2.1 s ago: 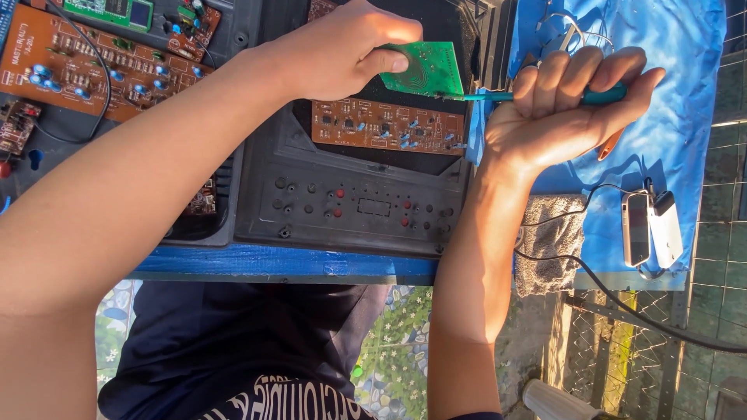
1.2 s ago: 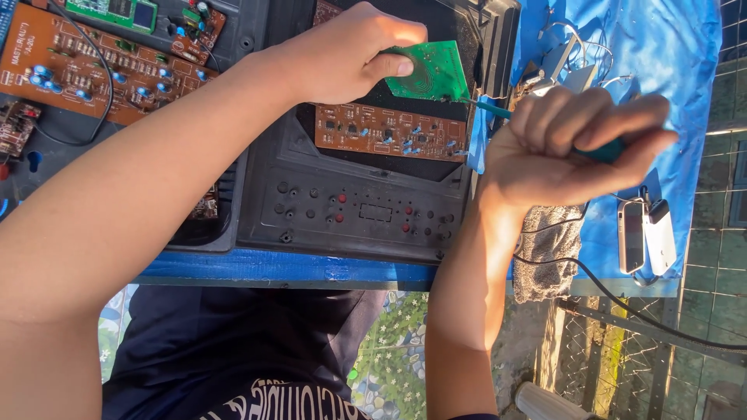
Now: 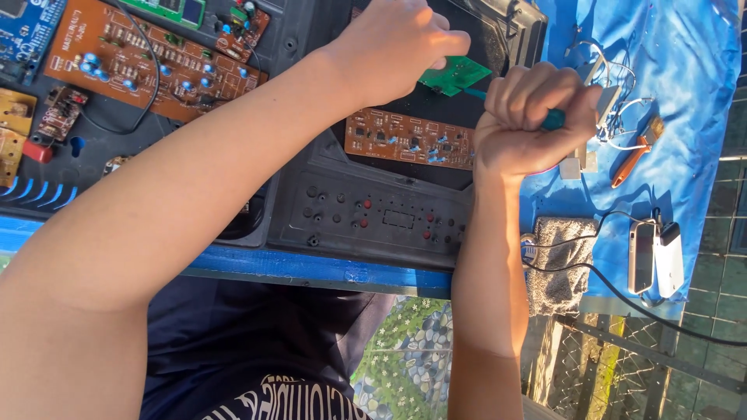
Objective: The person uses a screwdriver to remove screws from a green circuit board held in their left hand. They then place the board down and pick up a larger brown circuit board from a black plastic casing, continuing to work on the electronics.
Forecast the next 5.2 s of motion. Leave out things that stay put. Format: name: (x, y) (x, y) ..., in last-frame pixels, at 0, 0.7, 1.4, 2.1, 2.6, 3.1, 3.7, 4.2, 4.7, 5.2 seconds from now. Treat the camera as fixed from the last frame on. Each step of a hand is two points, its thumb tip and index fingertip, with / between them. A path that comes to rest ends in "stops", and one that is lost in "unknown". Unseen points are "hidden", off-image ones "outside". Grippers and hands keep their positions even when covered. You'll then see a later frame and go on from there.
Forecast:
green circuit board with spiral trace: (455, 75) (462, 77) (462, 77) (450, 74) (458, 75) (458, 74) (457, 74) (462, 70) (486, 63) (540, 129)
teal screwdriver: (514, 106) (522, 100) (525, 101) (499, 78) (498, 62) (493, 46) (495, 42) (526, 63) (655, 153) (713, 274)
left hand: (430, 46)/(441, 56) (435, 45)/(456, 53) (439, 42)/(458, 49) (430, 49)/(466, 47) (436, 49)/(468, 56) (437, 49)/(472, 52) (435, 48)/(476, 46) (433, 56)/(469, 38) (484, 50)/(481, 60) (530, 133)/(568, 104)
right hand: (582, 90)/(524, 118) (592, 71)/(533, 110) (594, 75)/(540, 109) (538, 50)/(495, 96) (542, 29)/(498, 69) outside/(514, 39) outside/(517, 38) (591, 47)/(537, 61) outside/(724, 189) outside

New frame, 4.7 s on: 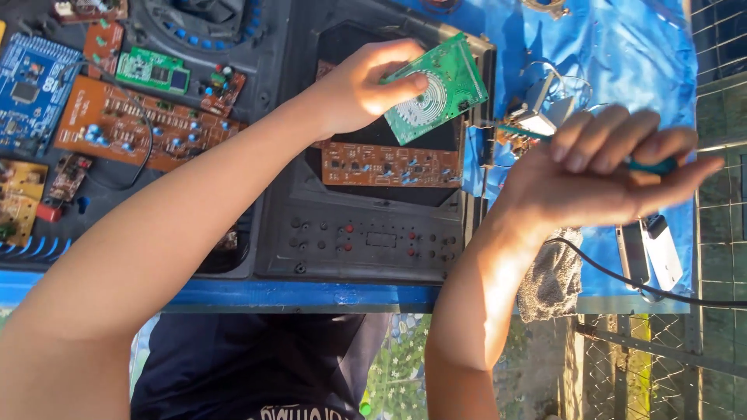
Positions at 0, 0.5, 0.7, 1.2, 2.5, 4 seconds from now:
green circuit board with spiral trace: (434, 90) (480, 138) (484, 154) (487, 159) (450, 121) (444, 101)
teal screwdriver: (578, 146) (638, 241) (645, 256) (651, 260) (603, 148) (586, 118)
left hand: (429, 80)/(430, 88) (468, 142)/(502, 115) (473, 158)/(513, 130) (473, 163)/(516, 132) (434, 126)/(430, 63) (464, 82)/(458, 27)
right hand: (704, 168)/(637, 168) outside/(715, 307) outside/(729, 338) outside/(718, 337) outside/(664, 182) (716, 171)/(636, 147)

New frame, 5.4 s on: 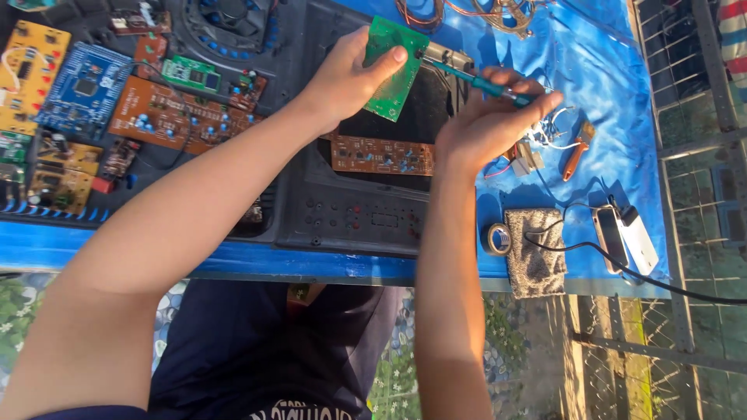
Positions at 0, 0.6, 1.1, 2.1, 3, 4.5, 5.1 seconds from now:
green circuit board with spiral trace: (393, 70) (377, 80) (394, 59) (393, 81) (406, 77) (403, 91) (405, 86)
teal screwdriver: (479, 83) (431, 111) (441, 100) (420, 102) (428, 93) stops
left hand: (405, 53)/(397, 24) (392, 57)/(375, 34) (394, 73)/(369, 53) (399, 109)/(398, 23) (417, 110)/(412, 35) (426, 100)/(381, 53) (428, 95)/(389, 68)
right hand: (551, 103)/(512, 96) (430, 125)/(449, 129) (437, 102)/(444, 108) (421, 107)/(434, 139) (430, 99)/(438, 136) (430, 102)/(437, 124) (431, 98)/(429, 113)

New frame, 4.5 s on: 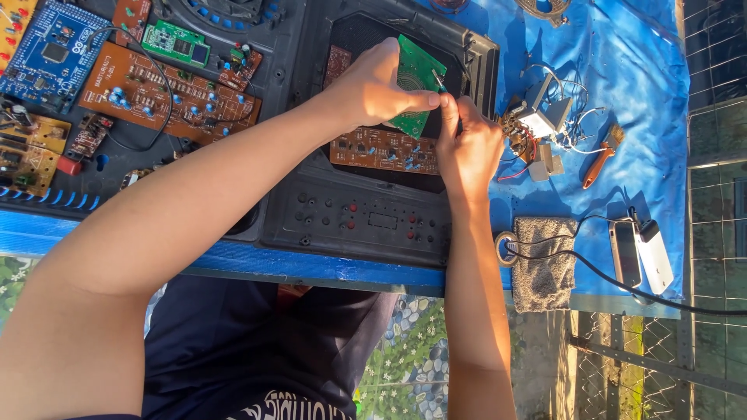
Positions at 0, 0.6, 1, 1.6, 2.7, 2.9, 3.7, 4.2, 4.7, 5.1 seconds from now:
green circuit board with spiral trace: (417, 84) (419, 78) (412, 77) (416, 80) (428, 69) (434, 71) (446, 74) (448, 74) (449, 84) (455, 86)
teal screwdriver: (445, 91) (445, 87) (439, 90) (440, 99) (456, 93) (458, 90) (460, 93) (458, 98) (455, 107) (451, 108)
left hand: (441, 97)/(396, 38) (445, 92)/(403, 56) (432, 96)/(401, 62) (428, 109)/(411, 25) (439, 92)/(425, 48) (438, 90)/(426, 38) (443, 98)/(436, 48) (434, 106)/(440, 75) (408, 108)/(435, 88) (389, 90)/(433, 90)
right hand: (446, 100)/(452, 125) (447, 96)/(444, 111) (441, 99)/(448, 123) (442, 107)/(438, 123) (459, 103)/(452, 127) (461, 101)/(456, 118) (461, 104)/(452, 119) (460, 105)/(451, 130) (457, 112)/(453, 135) (454, 114)/(451, 138)

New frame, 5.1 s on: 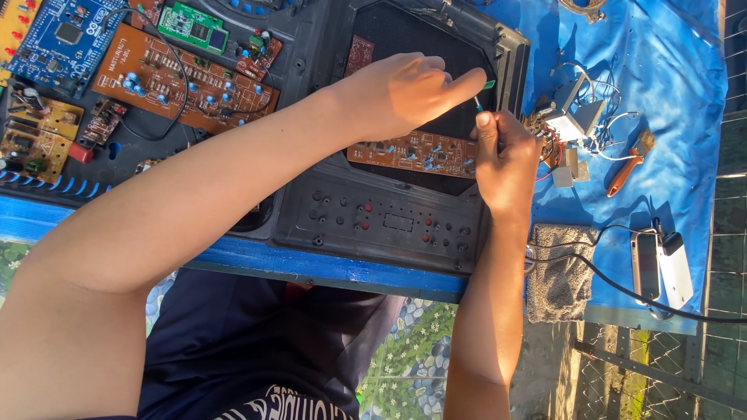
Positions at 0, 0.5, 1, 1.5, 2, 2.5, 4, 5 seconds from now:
green circuit board with spiral trace: (487, 85) (482, 66) (487, 68) (474, 74) (466, 78) (471, 84) (467, 120) (465, 118)
teal screwdriver: (480, 108) (491, 95) (491, 94) (482, 100) (477, 106) (524, 112) (526, 145) (501, 132)
left hand: (414, 86)/(463, 88) (477, 101)/(479, 56) (474, 98)/(479, 74) (455, 104)/(474, 68) (441, 108)/(466, 76) (459, 117)/(494, 64) (452, 127)/(471, 104) (469, 133)/(460, 107)
right hand: (484, 116)/(477, 140) (492, 106)/(486, 122) (493, 105)/(482, 120) (487, 109)/(479, 122) (481, 114)/(476, 124) (505, 109)/(521, 96) (506, 127)/(504, 104) (497, 123)/(496, 104)

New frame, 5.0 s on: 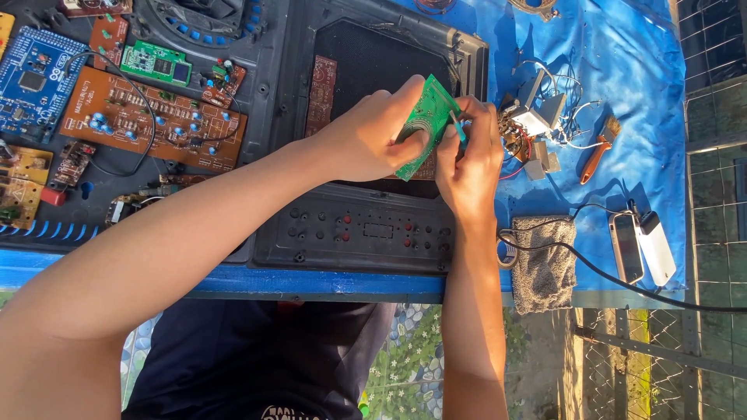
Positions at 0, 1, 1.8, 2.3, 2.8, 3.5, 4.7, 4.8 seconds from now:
green circuit board with spiral trace: (427, 123) (433, 123) (440, 120) (443, 109) (446, 107) (451, 120) (446, 99) (447, 97)
teal screwdriver: (461, 133) (479, 126) (490, 134) (491, 133) (478, 129) (484, 125) (470, 135) (480, 136)
left hand: (432, 137)/(422, 113) (414, 134)/(444, 97) (439, 139)/(435, 109) (431, 130)/(430, 105) (412, 124)/(428, 103) (421, 133)/(435, 118) (420, 125)/(431, 90) (422, 124)/(434, 91)
right hand: (455, 125)/(453, 107) (461, 126)/(452, 115) (469, 130)/(466, 124) (460, 121)/(462, 120) (451, 118)/(447, 120) (449, 129)/(454, 126) (455, 114)/(457, 124) (454, 112)/(456, 118)

